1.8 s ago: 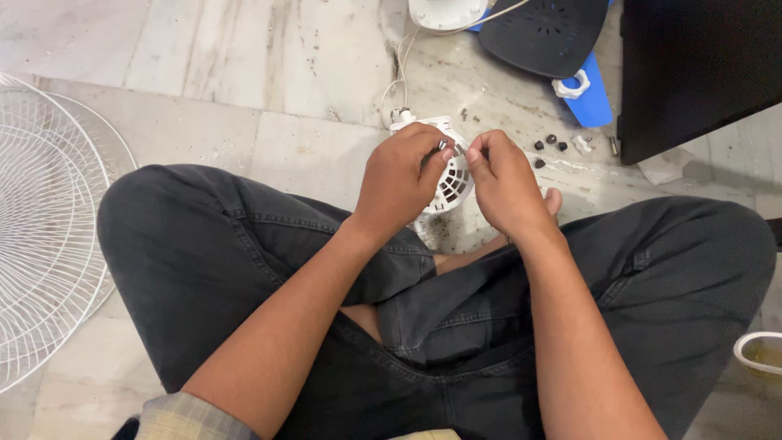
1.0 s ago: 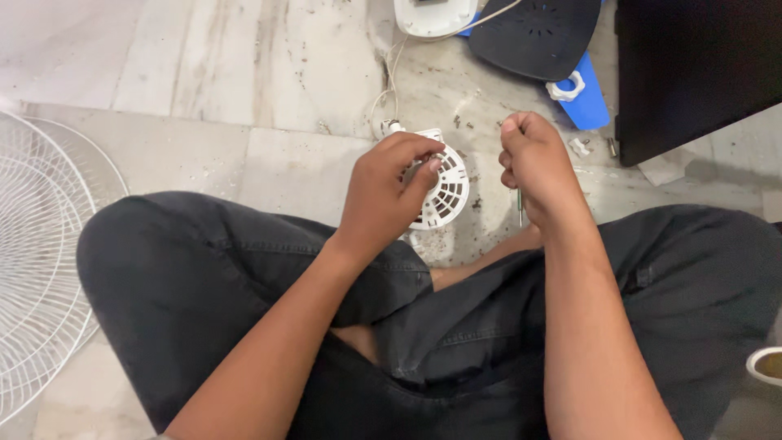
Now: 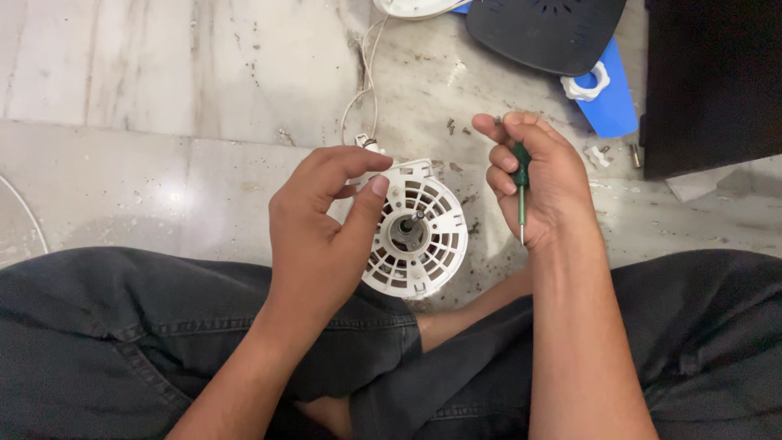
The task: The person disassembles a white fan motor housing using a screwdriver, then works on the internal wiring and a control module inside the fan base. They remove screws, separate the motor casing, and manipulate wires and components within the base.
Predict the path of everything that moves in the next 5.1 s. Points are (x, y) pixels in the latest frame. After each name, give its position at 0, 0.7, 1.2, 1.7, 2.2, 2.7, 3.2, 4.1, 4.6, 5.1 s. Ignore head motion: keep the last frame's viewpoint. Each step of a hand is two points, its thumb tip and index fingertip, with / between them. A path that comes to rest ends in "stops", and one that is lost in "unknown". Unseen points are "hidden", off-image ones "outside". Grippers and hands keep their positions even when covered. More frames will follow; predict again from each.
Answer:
white fan motor housing: (412, 232) (407, 237) (402, 242) (401, 244) (402, 244) (402, 241) (404, 232) (401, 230) (408, 242) (416, 234)
green screwdriver: (520, 181) (513, 233) (498, 202) (483, 206) (489, 203) (518, 230) (472, 163) (523, 178) (494, 202) (530, 265)
small metal screw: (499, 119) hidden hidden hidden hidden (480, 158) (462, 147) (435, 129) stops
left hand: (379, 179)/(386, 159) (375, 186)/(381, 167) (376, 188)/(383, 172) (376, 191)/(381, 175) (377, 193)/(380, 174) (376, 189)/(379, 171) (367, 177)/(371, 158) (339, 178)/(350, 159) (349, 188)/(351, 185) (340, 208)/(352, 202)
right hand: (511, 119)/(513, 121) (476, 163)/(471, 160) (449, 214)/(454, 211) (433, 215)/(439, 202) (439, 209)/(445, 199) (481, 161)/(483, 149) (444, 163)/(449, 160) (467, 171)/(464, 156) (440, 198)/(442, 193) (450, 154)/(448, 157)

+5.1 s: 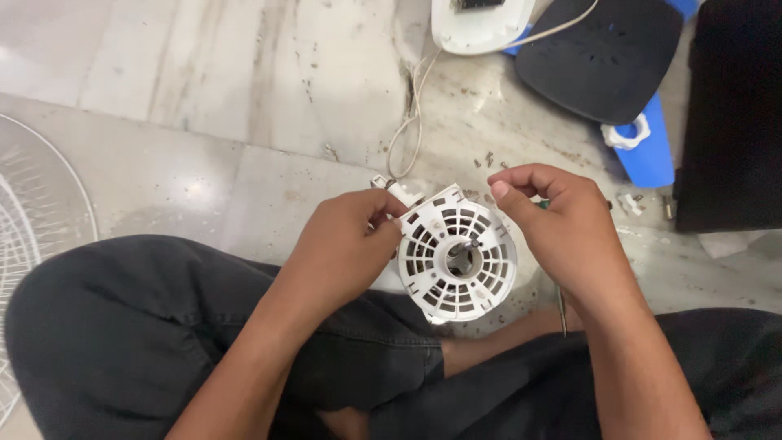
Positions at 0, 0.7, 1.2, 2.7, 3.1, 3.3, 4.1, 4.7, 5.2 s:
white fan motor housing: (456, 258) (444, 256) (448, 260) (442, 258) (439, 256) (443, 256) (452, 242) stops
green screwdriver: (560, 299) (545, 284) (551, 239) (502, 226) (551, 219) (588, 227) (595, 316) (587, 322) (579, 309)
left hand: (391, 226)/(399, 222) (411, 243)/(402, 220) (408, 244)/(402, 224) (417, 237)/(407, 217) (414, 239)/(400, 221) (417, 241)/(397, 230) (413, 220)/(394, 163) (406, 231)/(390, 203) (402, 232)/(385, 209)
right hand: (495, 190)/(491, 192) (645, 172)/(606, 198) (730, 162)/(643, 196) (619, 155)/(563, 202) (714, 167)/(662, 217) (720, 177)/(698, 221) (500, 250)/(505, 244) (498, 240)/(500, 228) (497, 236)/(496, 230)

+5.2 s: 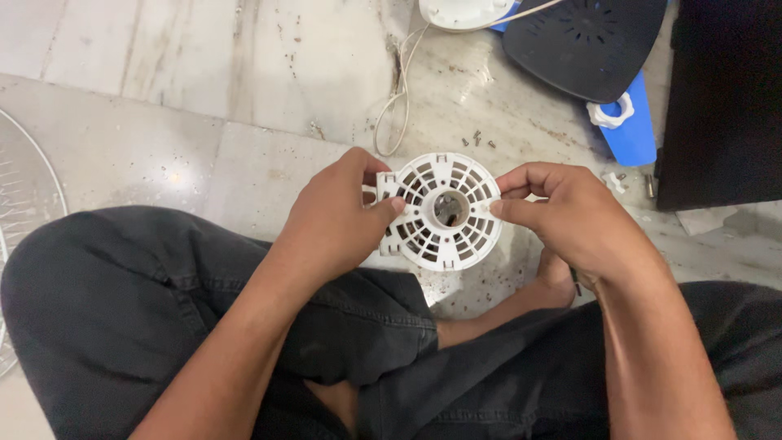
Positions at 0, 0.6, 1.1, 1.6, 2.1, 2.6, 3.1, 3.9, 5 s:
white fan motor housing: (444, 213) (439, 208) (441, 209) (439, 210) (442, 211) (455, 204) (466, 240) stops
green screwdriver: (574, 280) (571, 213) (577, 212) (527, 204) (515, 211) (541, 222) (487, 213) (504, 212) (506, 206)
left hand: (398, 203)/(379, 180) (398, 226)/(352, 221) (390, 213)/(354, 222) (374, 193)/(375, 194) (378, 209)/(378, 201) (402, 210)/(396, 194) (436, 243)/(434, 215) (440, 246)/(437, 222) (439, 252)/(437, 230)
right hand: (494, 208)/(492, 203) (628, 100)/(601, 116) (715, 107)/(648, 135) (655, 120)/(604, 147) (627, 112)/(582, 143) (748, 161)/(695, 158) (704, 155)/(577, 216) (704, 170)/(603, 209) (654, 85)/(592, 131)

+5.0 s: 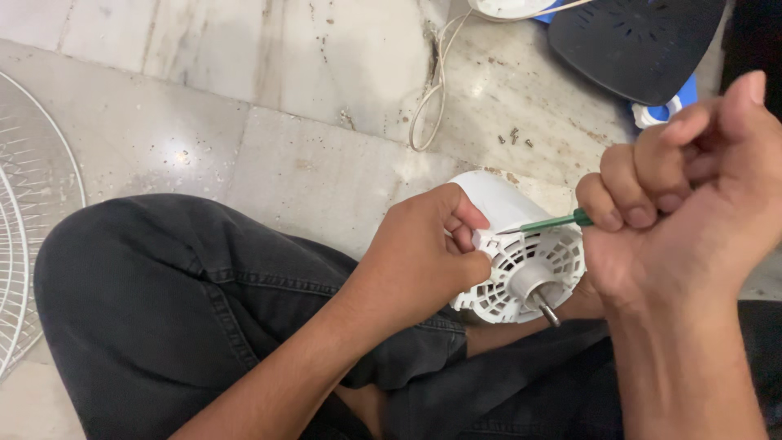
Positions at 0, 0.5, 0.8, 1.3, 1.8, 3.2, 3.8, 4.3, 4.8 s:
white fan motor housing: (516, 251) (518, 249) (520, 244) (521, 248) (516, 243) (500, 216) (496, 217) (499, 212) (513, 207)
green screwdriver: (563, 220) (565, 219) (564, 201) (518, 143) (504, 136) (476, 168) (474, 177) (479, 175) (505, 162)
left hand: (480, 263)/(478, 237) (484, 261)/(480, 238) (491, 233)/(501, 207) (486, 221)/(497, 196) (475, 204)/(489, 184) (462, 189)/(472, 155) (457, 191)/(471, 158) (462, 185)/(457, 161) (478, 181)/(452, 164)
right hand: (767, 96)/(691, 147) (750, 85)/(679, 156) (746, 77)/(681, 144) outside/(510, 18) outside (586, 8)/(524, 98) (531, 27)/(499, 102) (539, 16)/(507, 100) outside/(579, 65)

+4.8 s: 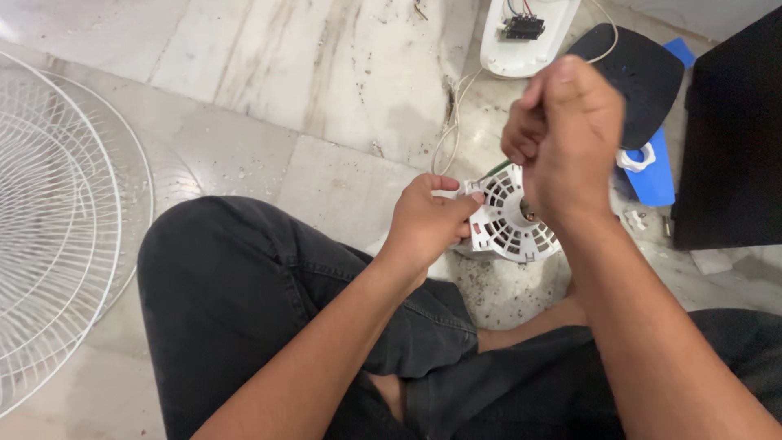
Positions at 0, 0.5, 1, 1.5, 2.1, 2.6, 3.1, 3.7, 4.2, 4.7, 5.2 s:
white fan motor housing: (505, 218) (508, 208) (516, 203) (514, 214) (514, 247) (514, 245) (510, 249) (502, 248) stops
left hand: (479, 195)/(459, 186) (492, 193)/(479, 172) (517, 182)/(517, 176) (538, 180)/(536, 157) (506, 179)/(497, 186) (504, 172)/(504, 172) (503, 175)/(505, 181) (494, 178)/(516, 168) (493, 178)/(514, 166) (497, 181)/(509, 169) (476, 208)/(483, 192)
right hand: (572, 62)/(540, 113) (539, 243)/(558, 203) (528, 216)/(541, 170) (545, 194)/(546, 163) (525, 202)/(509, 192) (526, 202)/(511, 188) (526, 210)/(513, 192) (523, 200)/(514, 189) (521, 202)/(511, 191) (524, 203)/(512, 191) (523, 209)/(510, 190)

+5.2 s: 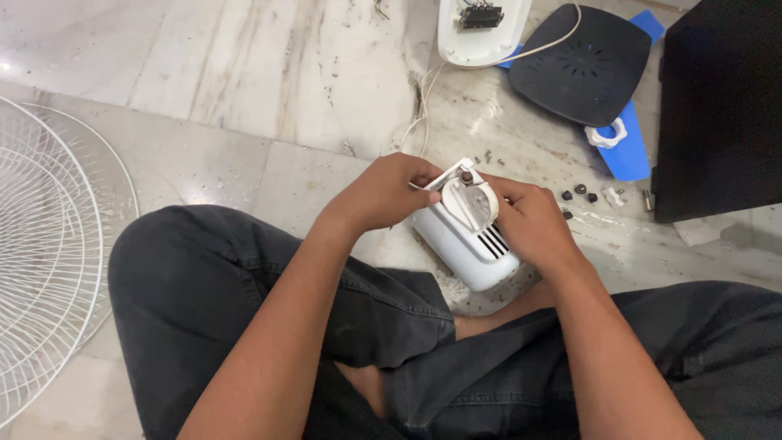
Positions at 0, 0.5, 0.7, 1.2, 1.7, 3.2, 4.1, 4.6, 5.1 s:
white fan motor housing: (466, 232) (467, 229) (465, 228) (465, 228) (463, 230) (449, 209) (456, 206) (465, 186) (474, 156)
green screwdriver: hidden hidden hidden hidden hidden hidden (511, 262) (530, 246) (544, 234)
left hand: (436, 198)/(444, 182) (430, 203)/(451, 175) (424, 195)/(444, 173) (430, 190)/(441, 175) (429, 185)/(437, 183) (425, 159)/(432, 130) (424, 171)/(420, 158) (448, 169)/(450, 140) (450, 187)/(454, 129)
right hand: (483, 194)/(471, 177) (486, 188)/(475, 178) (487, 190)/(473, 180) (483, 190)/(473, 181) (485, 190)/(474, 181) (476, 173)/(472, 173) (511, 178)/(484, 191) (567, 138)/(515, 152) (499, 189)/(497, 142)

